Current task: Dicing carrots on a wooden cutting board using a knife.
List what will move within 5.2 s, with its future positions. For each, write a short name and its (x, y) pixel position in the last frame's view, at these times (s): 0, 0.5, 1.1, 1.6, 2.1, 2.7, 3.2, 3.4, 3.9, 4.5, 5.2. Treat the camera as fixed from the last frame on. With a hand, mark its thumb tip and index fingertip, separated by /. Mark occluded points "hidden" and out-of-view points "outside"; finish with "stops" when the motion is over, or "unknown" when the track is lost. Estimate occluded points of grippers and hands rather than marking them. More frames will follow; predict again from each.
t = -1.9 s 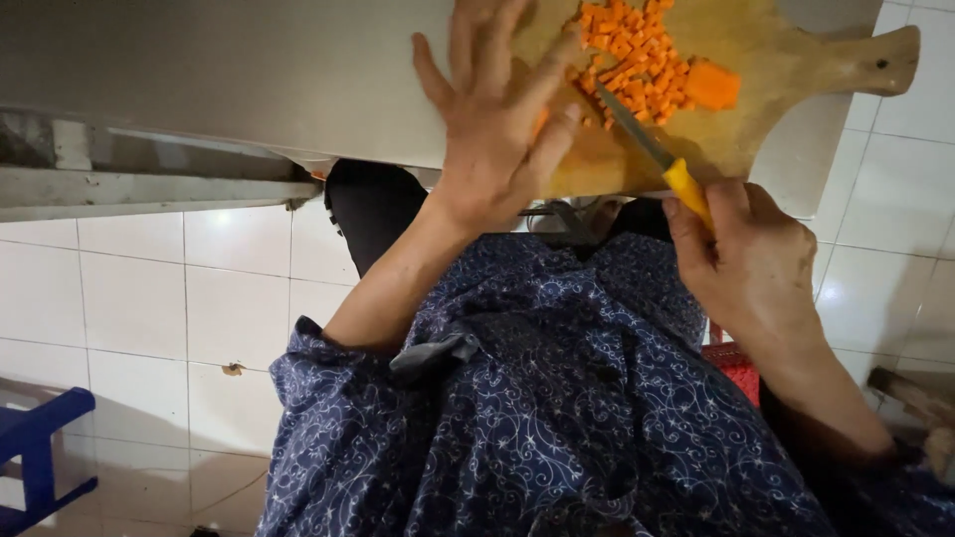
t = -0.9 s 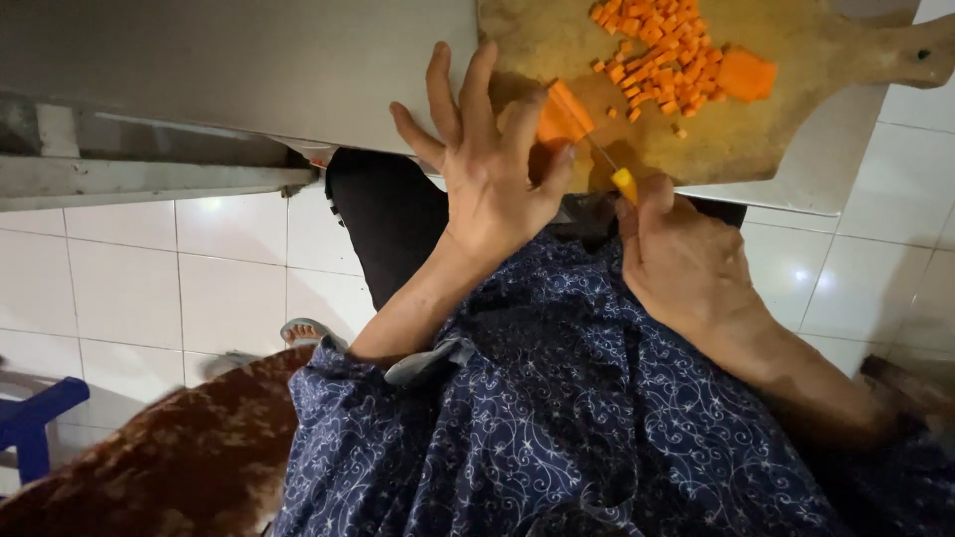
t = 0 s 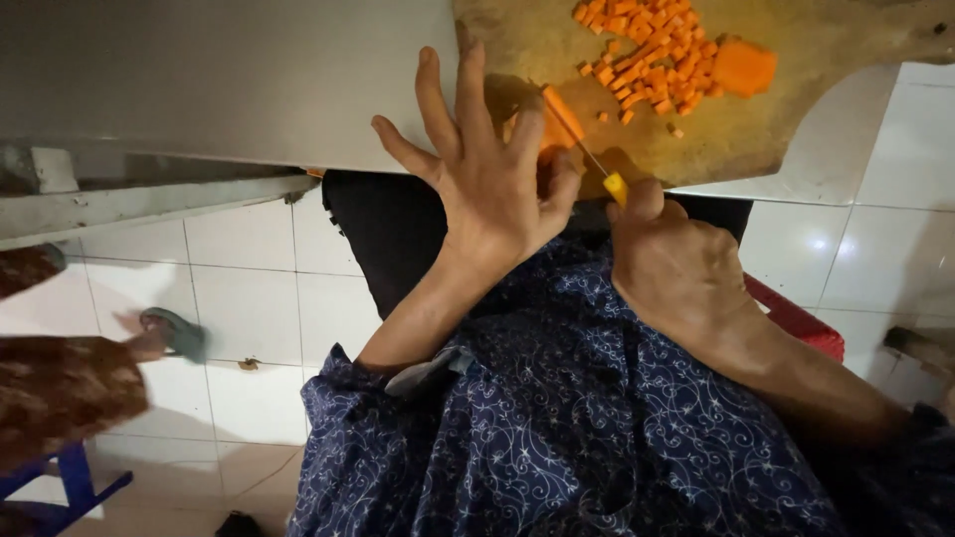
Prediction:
broad carrot slab: (554, 122) (550, 122) (558, 125) (552, 127) (550, 126) (554, 129) (549, 137) stops
left hand: (556, 149)/(539, 138) (553, 136)/(532, 124) (570, 141)/(549, 116) (570, 143)/(541, 120) (573, 137)/(541, 111) (556, 152)/(549, 110) (561, 148)/(541, 118) (559, 144)/(540, 121) (550, 154)/(534, 130) (549, 162)/(542, 133) (547, 159)/(536, 126)
right hand: (611, 208)/(639, 184) (606, 208)/(648, 205) (608, 204)/(646, 220) (614, 211)/(645, 187) (609, 206)/(653, 215) (618, 219)/(667, 191) (607, 223)/(653, 196) (598, 211)/(637, 207) (604, 217)/(640, 212) (612, 214)/(640, 203) (597, 210)/(613, 169)

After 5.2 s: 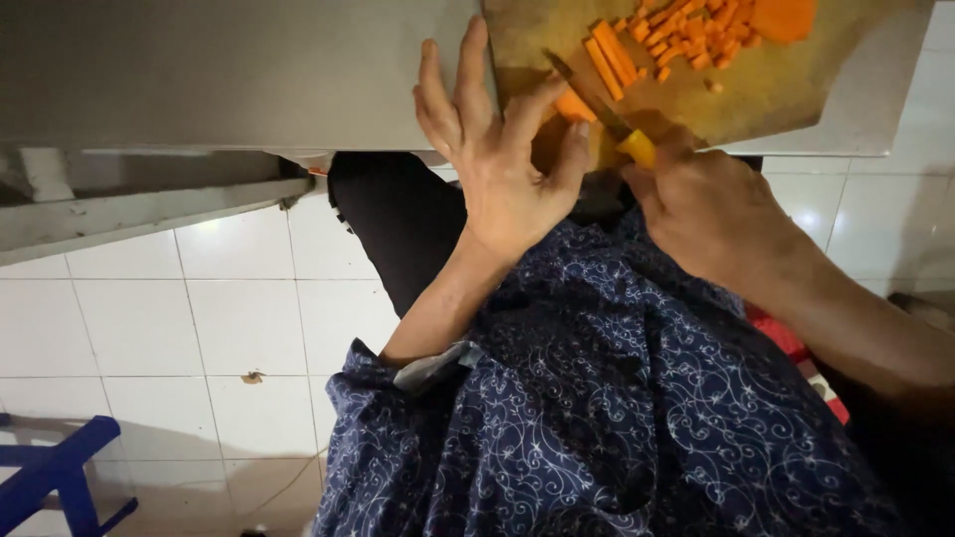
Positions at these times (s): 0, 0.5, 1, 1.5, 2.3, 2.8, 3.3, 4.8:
yellow-handled knife: (627, 136) (627, 159) (620, 152) (604, 137) (716, 118) (729, 90) (720, 96) (680, 129)
broad carrot slab: (573, 106) (562, 104) (561, 98) (606, 74) (606, 74) (606, 74) (606, 74) (590, 88)
left hand: (576, 124)/(565, 88) (569, 119)/(551, 92) (569, 117)/(537, 91) (568, 119)/(536, 89) outside outside outside (590, 146)/(556, 53)
right hand: (629, 176)/(641, 132) (626, 197)/(653, 192) (618, 192)/(646, 174) (607, 184)/(628, 181) (722, 151)/(718, 83) (743, 122)/(732, 49) (740, 125)/(721, 68) (689, 171)/(709, 154)

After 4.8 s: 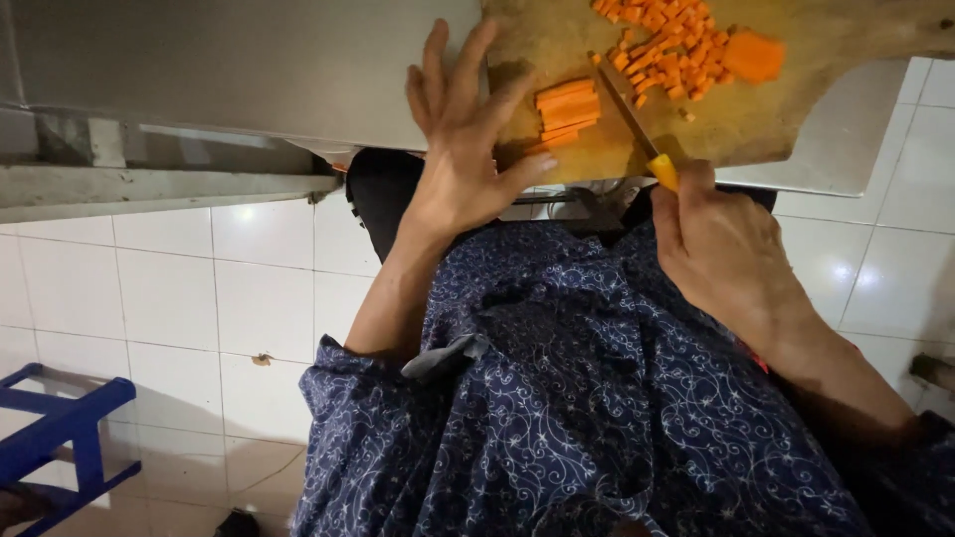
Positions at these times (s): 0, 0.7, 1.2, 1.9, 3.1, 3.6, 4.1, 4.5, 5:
yellow-handled knife: (654, 157) (646, 154) (642, 154) (643, 152) (648, 149) (652, 154) (636, 160) (627, 146) (631, 165)
left hand: (563, 162)/(541, 79) (570, 153)/(525, 88) (581, 131)/(546, 104) (550, 136)/(548, 104) (537, 123)/(543, 113) (579, 131)/(555, 102) (576, 130)/(557, 104) (574, 134)/(557, 108) (572, 137)/(556, 105)
right hand: (658, 195)/(682, 183) (652, 191)/(670, 181) (645, 191)/(666, 185) (647, 190)/(666, 169) (649, 185)/(673, 176) (651, 195)/(682, 187) (636, 196)/(664, 191) (621, 179)/(645, 172) (629, 200)/(666, 193)

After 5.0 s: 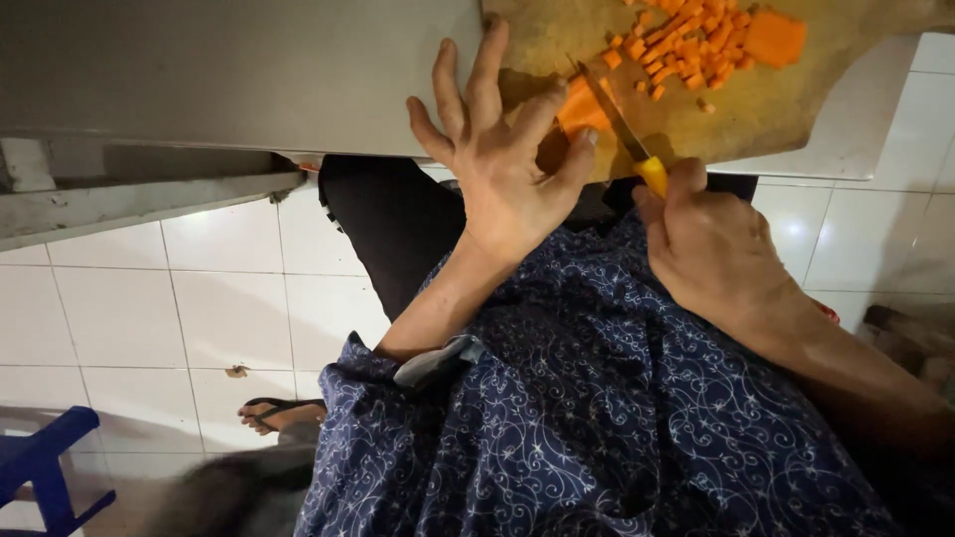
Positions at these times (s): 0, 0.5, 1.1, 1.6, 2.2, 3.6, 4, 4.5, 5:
yellow-handled knife: (643, 160) (634, 142) (634, 161) (646, 149) (646, 158) (632, 170) (639, 145) (622, 172) (667, 141)
broad carrot slab: (583, 109) (584, 106) (579, 114) (576, 109) (579, 112) (571, 113) (572, 112) (568, 118) (585, 90)
left hand: (585, 134)/(567, 100) (587, 134)/(569, 108) (589, 124)/(568, 109) (587, 126)/(568, 100) (595, 137)/(556, 88) (576, 135)/(561, 103) (579, 137)/(562, 103) (577, 133)/(559, 111) (600, 104)/(572, 72)
right hand: (644, 198)/(680, 188) (628, 178)/(641, 143) (628, 198)/(663, 204) (638, 190)/(666, 186) (645, 194)/(661, 205) (625, 208)/(664, 214) (631, 181)/(666, 187) (616, 209)/(656, 213) (663, 177)/(688, 184)

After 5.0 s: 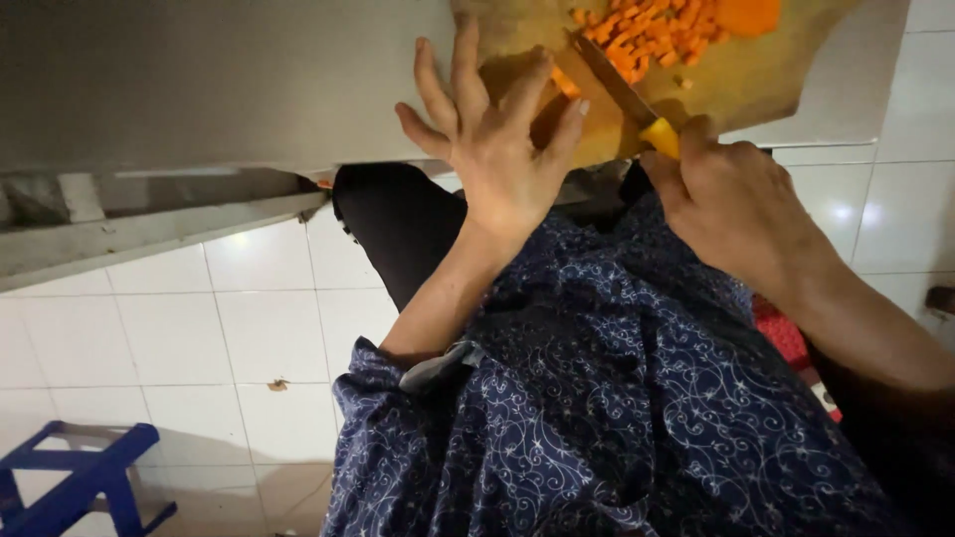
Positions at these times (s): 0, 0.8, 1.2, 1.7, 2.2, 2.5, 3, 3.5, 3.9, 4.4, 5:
yellow-handled knife: (651, 124) (646, 134) (643, 140) (671, 95) (673, 99) (674, 104) (670, 110) (629, 123) (649, 113) (667, 101) (664, 133)
broad carrot slab: (564, 82) (578, 47) hidden hidden hidden hidden hidden hidden hidden hidden hidden
thick carrot chunk: (748, 13) hidden hidden (577, 3) (565, 35) (561, 46) (564, 72) (523, 94) (511, 52) stops
small square carrot slice: hidden hidden hidden hidden hidden hidden hidden (570, 71) (570, 71) (604, 79) (596, 81)
left hand: (579, 94)/(550, 67) outside outside (594, 33)/(549, 23) (578, 70)/outside (570, 78)/(571, 11) (568, 91)/(551, 64) (535, 122)/(530, 60) (516, 71)/(522, 13) (596, 89)/(579, 64) (579, 114)/(573, 76)
right hand: (649, 160)/(677, 164) (687, 152)/(685, 164) (651, 165)/(649, 137) (687, 133)/(699, 109) (688, 143)/(711, 127) (684, 146)/(707, 135) (682, 155)/(709, 123) (645, 164)/(665, 149) (663, 153)/(688, 125) (682, 143)/(721, 123) (679, 181)/(701, 164)

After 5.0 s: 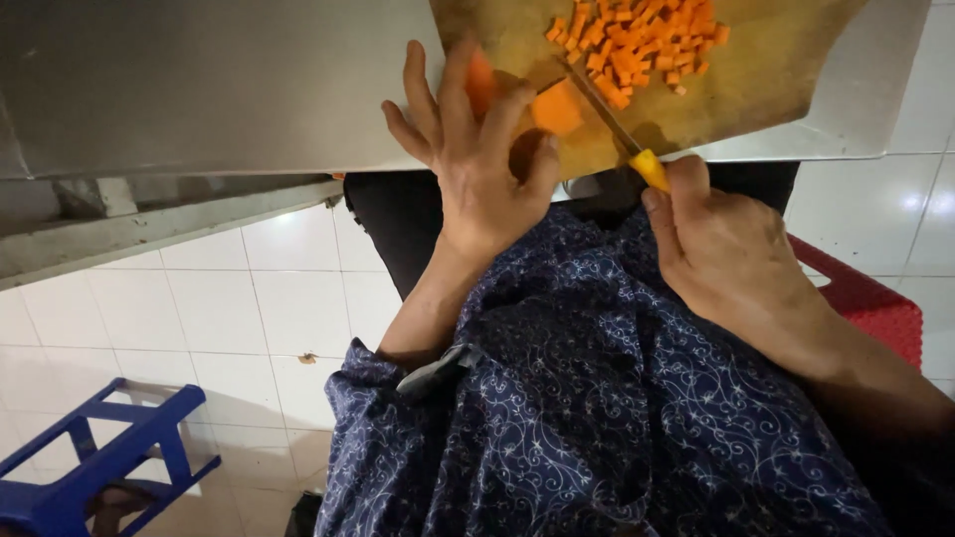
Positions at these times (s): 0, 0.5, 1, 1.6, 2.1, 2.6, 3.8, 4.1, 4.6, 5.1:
yellow-handled knife: (636, 154) (628, 159) (629, 169) (623, 156) (613, 158) (613, 171) (595, 157) (634, 145) (681, 142) (675, 151)
small square carrot slice: (558, 107) (554, 109) (558, 120) (557, 119) (555, 123) (548, 125) (545, 125) (552, 116) (567, 113) (564, 104)
left hand: (546, 137)/(537, 101) (568, 116)/(546, 97) (545, 131)/(552, 109) (545, 127)/(549, 112) (547, 131)/(549, 110) (542, 131)/(539, 113) (535, 124)/(532, 115) (531, 128)/(522, 98) (542, 130)/(575, 77) (562, 142)/(542, 92)
right hand: (650, 202)/(673, 186) (638, 203)/(664, 206) (632, 210)/(673, 222) (622, 202)/(655, 200) (604, 201)/(657, 187) (617, 207)/(657, 216) (591, 194)/(616, 219) (633, 186)/(671, 191) (677, 186)/(716, 192) (677, 196)/(716, 200)

